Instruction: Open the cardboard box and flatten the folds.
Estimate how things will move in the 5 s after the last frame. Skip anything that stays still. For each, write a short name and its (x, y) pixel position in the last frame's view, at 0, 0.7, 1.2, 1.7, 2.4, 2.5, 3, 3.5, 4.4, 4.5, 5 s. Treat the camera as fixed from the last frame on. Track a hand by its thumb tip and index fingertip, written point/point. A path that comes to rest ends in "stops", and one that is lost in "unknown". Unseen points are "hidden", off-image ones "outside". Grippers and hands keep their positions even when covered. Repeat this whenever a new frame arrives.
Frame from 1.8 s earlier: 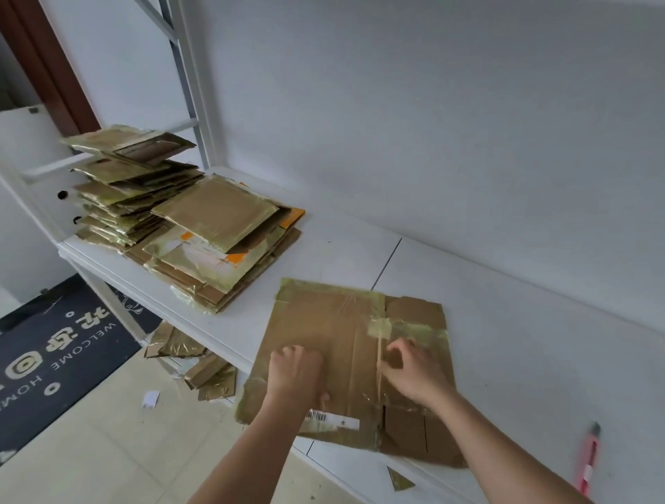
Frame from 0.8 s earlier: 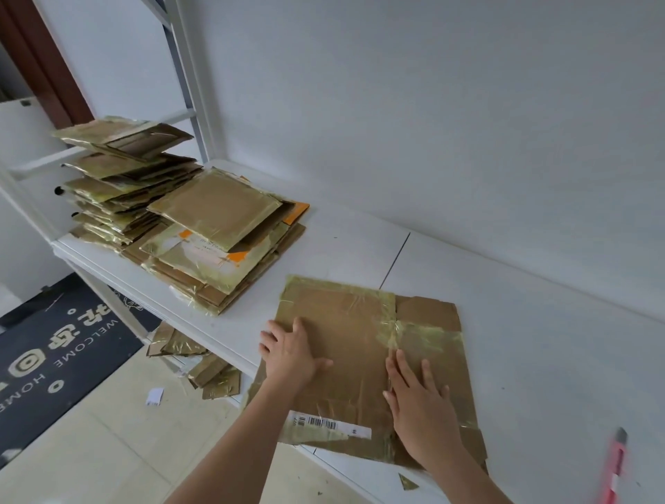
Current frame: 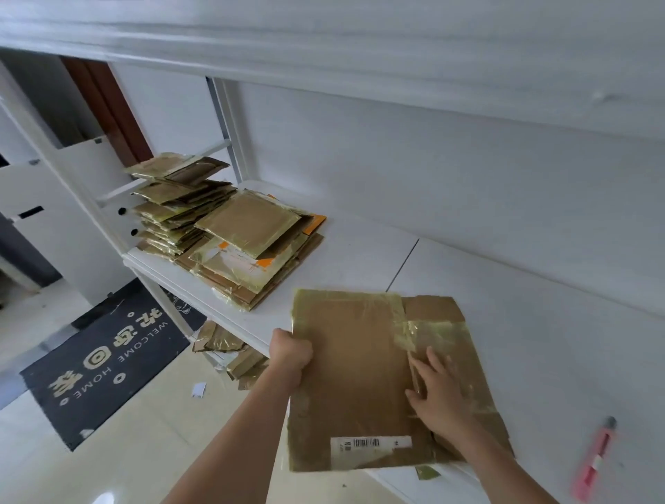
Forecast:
large flattened cardboard box with barcode label: (390, 376) (320, 261) (248, 214) (251, 243) (254, 254) (255, 253) (258, 255) (258, 258) (257, 251) stops
left hand: (303, 350)/(296, 339) (262, 289)/(238, 293) (209, 233)/(205, 212) (234, 267)/(242, 240) (239, 266)/(249, 235) (241, 265)/(250, 235) (241, 270)/(251, 240) (240, 276)/(251, 244) (242, 247)/(225, 221) (242, 248)/(221, 226) (242, 256)/(228, 233)
right hand: (405, 387)/(409, 351) (352, 305)/(397, 271) (278, 248)/(311, 221) (279, 271)/(312, 245) (255, 245)/(272, 229) (256, 244)/(273, 229) (258, 250)/(275, 233) (257, 255)/(277, 239) (278, 262)/(311, 247) (277, 263)/(307, 247) (282, 266)/(309, 251)

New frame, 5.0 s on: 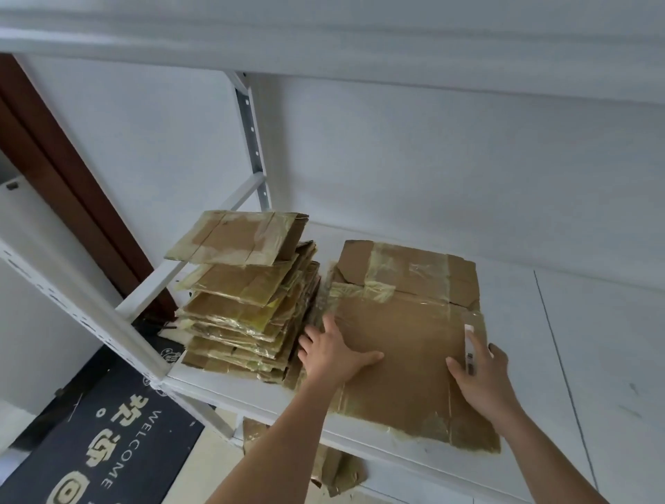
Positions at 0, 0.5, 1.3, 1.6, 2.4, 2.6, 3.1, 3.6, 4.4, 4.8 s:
large flattened cardboard box with barcode label: (403, 341) (413, 340) (414, 343) (429, 345) (401, 347) (400, 345) (399, 344) (417, 336) (412, 352) (416, 350)
stack of medium flattened cardboard boxes: hidden (327, 301) (334, 287) (341, 292) hidden hidden hidden hidden hidden hidden
left hand: (382, 353)/(329, 315) (383, 336)/(314, 310) (383, 347)/(327, 342) (393, 351)/(333, 337) (358, 335)/(324, 316) (353, 336)/(320, 318) (352, 337)/(312, 322) (370, 320)/(348, 312) (357, 337)/(377, 309) (353, 305)/(368, 291)
right hand: (448, 357)/(470, 326) (463, 353)/(485, 331) (458, 359)/(476, 346) (469, 361)/(483, 349) (449, 362)/(472, 357) (445, 358)/(473, 348) (447, 357)/(466, 353) (465, 354)/(486, 350) (411, 391)/(426, 337) (415, 386)/(432, 330)

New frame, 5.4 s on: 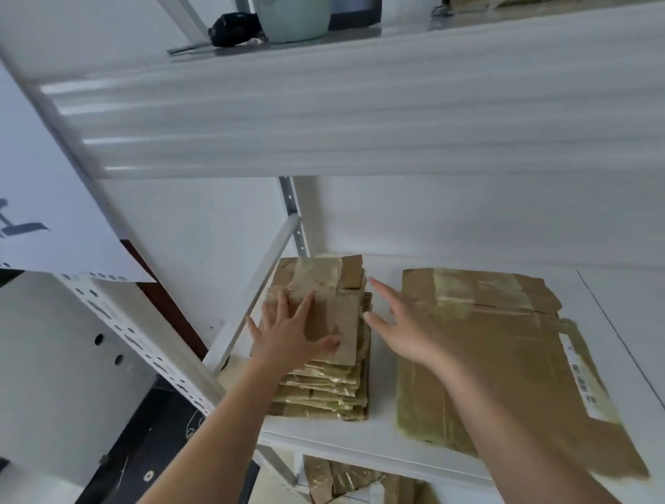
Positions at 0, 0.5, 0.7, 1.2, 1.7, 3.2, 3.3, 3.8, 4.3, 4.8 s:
tall stack of small flattened cardboard boxes: (317, 333) (322, 340) (321, 340) (321, 339) (323, 338) (321, 351) (324, 345) (332, 342) (339, 348) (336, 343)
left hand: (339, 336)/(309, 288) (321, 337)/(275, 303) (318, 339)/(289, 318) (317, 341)/(287, 313) (316, 338)/(288, 323) (312, 355)/(276, 343) (314, 349)/(280, 333) (321, 348)/(321, 298) (339, 363)/(341, 322) (330, 333)/(331, 297)
right hand: (363, 308)/(368, 274) (341, 343)/(366, 306) (340, 345)/(371, 317) (344, 338)/(374, 310) (350, 335)/(372, 313) (348, 352)/(363, 332) (349, 349)/(365, 331) (345, 354)/(355, 300) (349, 363)/(355, 327) (360, 343)/(357, 309)

